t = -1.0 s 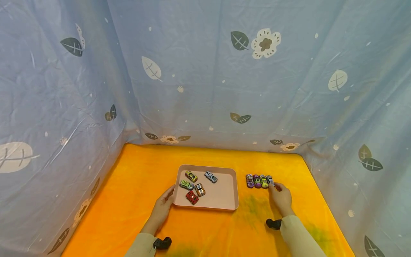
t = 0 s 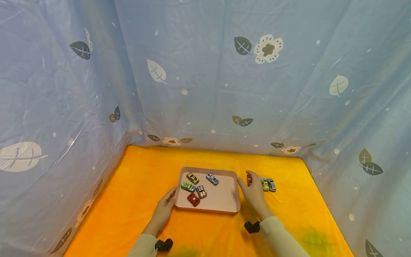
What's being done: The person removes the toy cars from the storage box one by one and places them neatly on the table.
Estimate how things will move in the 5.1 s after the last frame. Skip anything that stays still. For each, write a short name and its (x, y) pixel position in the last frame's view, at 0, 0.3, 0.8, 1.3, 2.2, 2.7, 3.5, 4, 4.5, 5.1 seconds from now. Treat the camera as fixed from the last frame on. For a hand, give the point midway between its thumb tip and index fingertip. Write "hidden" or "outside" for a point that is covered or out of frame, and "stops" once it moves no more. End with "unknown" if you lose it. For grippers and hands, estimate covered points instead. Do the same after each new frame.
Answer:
white and orange striped toy car: (201, 191) (201, 191) (201, 191) (201, 191) (202, 192) (213, 185) (262, 180) (280, 185) stops
right hand: (243, 176) (227, 178) (211, 183) (203, 189) (203, 194) (213, 188) (262, 183) (281, 188) stops

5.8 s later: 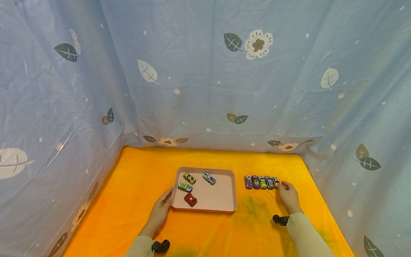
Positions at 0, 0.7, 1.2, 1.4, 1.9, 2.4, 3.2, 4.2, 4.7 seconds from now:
red toy car: (191, 200) (191, 200) (191, 200) (191, 200) (191, 200) (191, 200) (190, 200) (193, 197) (204, 187)
right hand: (283, 184) (284, 185) (283, 184) (284, 184) (277, 179) (230, 178) (194, 192) (192, 201) (202, 189)

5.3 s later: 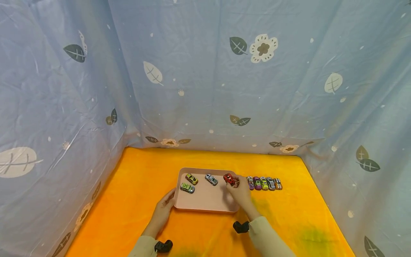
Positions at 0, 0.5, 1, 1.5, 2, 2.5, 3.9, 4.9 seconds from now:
red toy car: (231, 179) (249, 182) (254, 192) (254, 193) (253, 194) (253, 194) hidden (253, 196)
right hand: (229, 182) (248, 184) (255, 196) (256, 198) (255, 197) (255, 197) (242, 183) (217, 181)

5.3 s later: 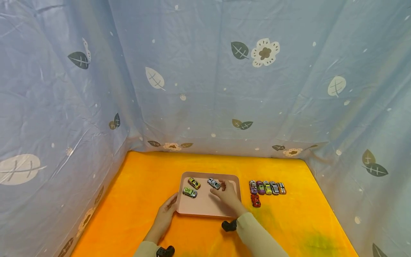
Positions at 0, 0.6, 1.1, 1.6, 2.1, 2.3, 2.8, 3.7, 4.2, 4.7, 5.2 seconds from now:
light blue and white toy car: (215, 183) (213, 186) (213, 188) (213, 189) (214, 189) (215, 190) (219, 192) (252, 189) (266, 195) (268, 199) (266, 200)
right hand: (216, 186) (213, 190) (214, 192) (215, 194) (215, 194) (216, 194) (221, 196) (253, 191) (267, 199) (270, 205) (268, 205)

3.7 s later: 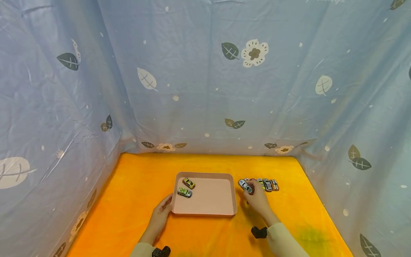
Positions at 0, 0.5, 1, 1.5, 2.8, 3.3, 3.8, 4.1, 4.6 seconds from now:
light blue and white toy car: (245, 186) (259, 192) (261, 196) (259, 197) stops
right hand: (246, 189) (261, 196) (263, 201) (262, 202) (263, 198) (248, 187) (217, 186) (201, 192) (190, 196)

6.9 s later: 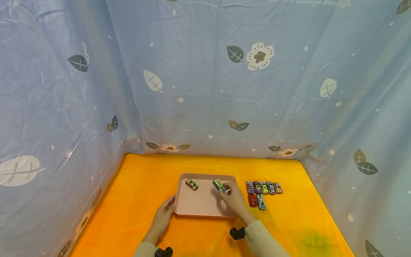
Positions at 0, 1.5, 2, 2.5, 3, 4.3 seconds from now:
green and silver toy car: (220, 186) (269, 197) (271, 200) (270, 200) hidden (269, 202)
right hand: (221, 191) (273, 204) (274, 206) (273, 204) (254, 189) (197, 185)

